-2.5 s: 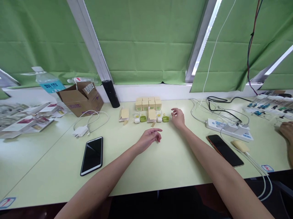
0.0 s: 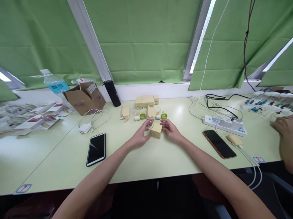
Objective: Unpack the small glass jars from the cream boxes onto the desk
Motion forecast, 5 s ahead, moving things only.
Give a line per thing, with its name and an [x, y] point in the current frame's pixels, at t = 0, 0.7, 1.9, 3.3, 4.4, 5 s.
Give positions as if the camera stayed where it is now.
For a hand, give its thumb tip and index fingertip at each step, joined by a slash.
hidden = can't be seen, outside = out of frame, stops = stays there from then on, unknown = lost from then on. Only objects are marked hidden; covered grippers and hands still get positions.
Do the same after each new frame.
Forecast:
cream cardboard box: [157, 130] [152, 130] [155, 130] [150, 127] [155, 128] [158, 124]
green jar lid: hidden hidden hidden [160, 124] hidden [160, 130]
left hand: [151, 136]/[153, 121] [151, 135]/[152, 125] [152, 135]/[153, 128] [148, 133]/[150, 122] [148, 124]/[152, 123] [154, 132]/[151, 121]
right hand: [163, 129]/[161, 122] [154, 132]/[155, 124] [166, 126]/[161, 124] [164, 120]/[167, 123] [157, 128]/[154, 125] [160, 125]/[158, 121]

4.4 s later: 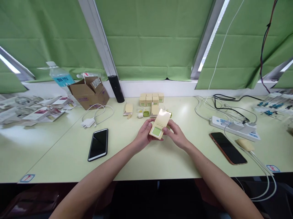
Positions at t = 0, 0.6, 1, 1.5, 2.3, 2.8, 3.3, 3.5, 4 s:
cream cardboard box: [159, 127] [163, 122] [162, 122] [163, 123] [160, 125] [162, 127] [155, 123] [165, 115] [180, 111]
left hand: [152, 122]/[156, 121] [158, 131]/[155, 119] [159, 131]/[155, 121] [161, 137]/[156, 121] [162, 135]/[157, 125] [161, 132]/[161, 127] [155, 124]/[154, 122] [154, 124]/[155, 122] [153, 124]/[153, 124]
right hand: [162, 127]/[159, 123] [165, 124]/[163, 120] [163, 126]/[161, 119] [166, 122]/[162, 119] [162, 125]/[161, 121] [163, 125]/[163, 122] [160, 127]/[164, 129] [172, 116]/[173, 117] [185, 112]/[185, 113]

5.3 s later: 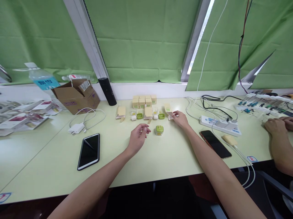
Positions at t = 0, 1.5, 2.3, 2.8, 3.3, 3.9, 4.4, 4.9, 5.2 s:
green jar lid: [159, 128] [152, 132] [158, 127] stops
clear glass jar: [159, 133] [152, 136] [149, 132] [149, 129] [150, 127] [180, 108] [177, 109] stops
left hand: [147, 127]/[148, 128] [153, 138]/[151, 127] [151, 135]/[148, 125] [149, 131]/[147, 124] [149, 129]/[146, 123] [150, 133]/[150, 124] [150, 133]/[151, 125] stops
right hand: [173, 115]/[172, 114] [154, 131]/[154, 132] [159, 124]/[161, 125] [158, 124]/[158, 127] [154, 132]/[151, 121] [180, 110]/[183, 100] [178, 112]/[177, 104] [155, 134]/[154, 123] [157, 133]/[154, 127]

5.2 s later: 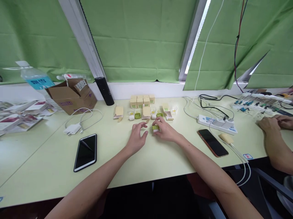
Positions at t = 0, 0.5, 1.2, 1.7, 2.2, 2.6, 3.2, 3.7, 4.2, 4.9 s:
green jar lid: [155, 128] [146, 125] stops
white inner jar cup: [155, 131] [149, 128] [148, 129] [148, 129] [149, 128] [149, 128] [153, 122] [177, 113] [175, 113] [174, 113]
left hand: [147, 131]/[147, 124] [148, 127]/[148, 124] [146, 126]/[150, 129] [145, 127]/[148, 134] [146, 126]/[148, 128] [149, 133]/[149, 125] [148, 129]/[146, 124] stops
right hand: [155, 133]/[152, 127] [148, 131]/[146, 125] [149, 131]/[144, 127] [149, 131]/[145, 128] [149, 130]/[146, 126] [149, 130]/[148, 126] [152, 125]/[151, 121] [178, 116]/[176, 110] [177, 118]/[175, 112] [179, 116]/[179, 110]

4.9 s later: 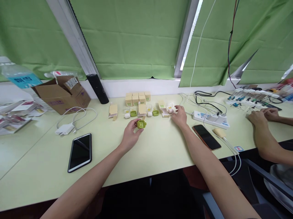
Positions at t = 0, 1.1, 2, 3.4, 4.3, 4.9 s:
tiny cosmetic spatula: hidden hidden hidden [143, 121] [152, 117] [172, 117]
left hand: [143, 128]/[141, 120] [143, 126]/[144, 129] [143, 129]/[141, 129] [141, 125]/[145, 124] [140, 126]/[139, 122] [141, 127]/[138, 121]
right hand: [174, 113]/[174, 107] [145, 129]/[142, 121] [145, 130]/[141, 122] [146, 129]/[144, 122] [157, 116]/[155, 117] [176, 117]/[173, 118]

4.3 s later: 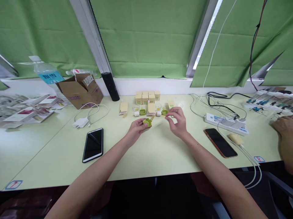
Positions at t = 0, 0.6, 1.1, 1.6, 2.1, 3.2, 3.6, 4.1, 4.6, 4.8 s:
green jar lid: [147, 123] [149, 123] [150, 123] [152, 124] [153, 126] [184, 120] [185, 120] hidden hidden hidden
tiny cosmetic spatula: [163, 117] [181, 118] [181, 117] [180, 117] [180, 117] [180, 117] hidden hidden hidden hidden
left hand: [150, 124]/[148, 120] [151, 126]/[147, 120] [151, 126]/[148, 120] [151, 125]/[153, 121] [153, 127]/[154, 121] [152, 125]/[151, 121] [152, 125]/[151, 122] [152, 126]/[151, 124] stops
right hand: [167, 116]/[165, 117] [186, 118]/[183, 118] [185, 117]/[182, 117] [160, 128]/[156, 118] [156, 131]/[152, 122] [192, 121]/[187, 114] [166, 127]/[162, 127] [163, 98]/[161, 94] [158, 98]/[156, 93] [159, 97]/[158, 91]

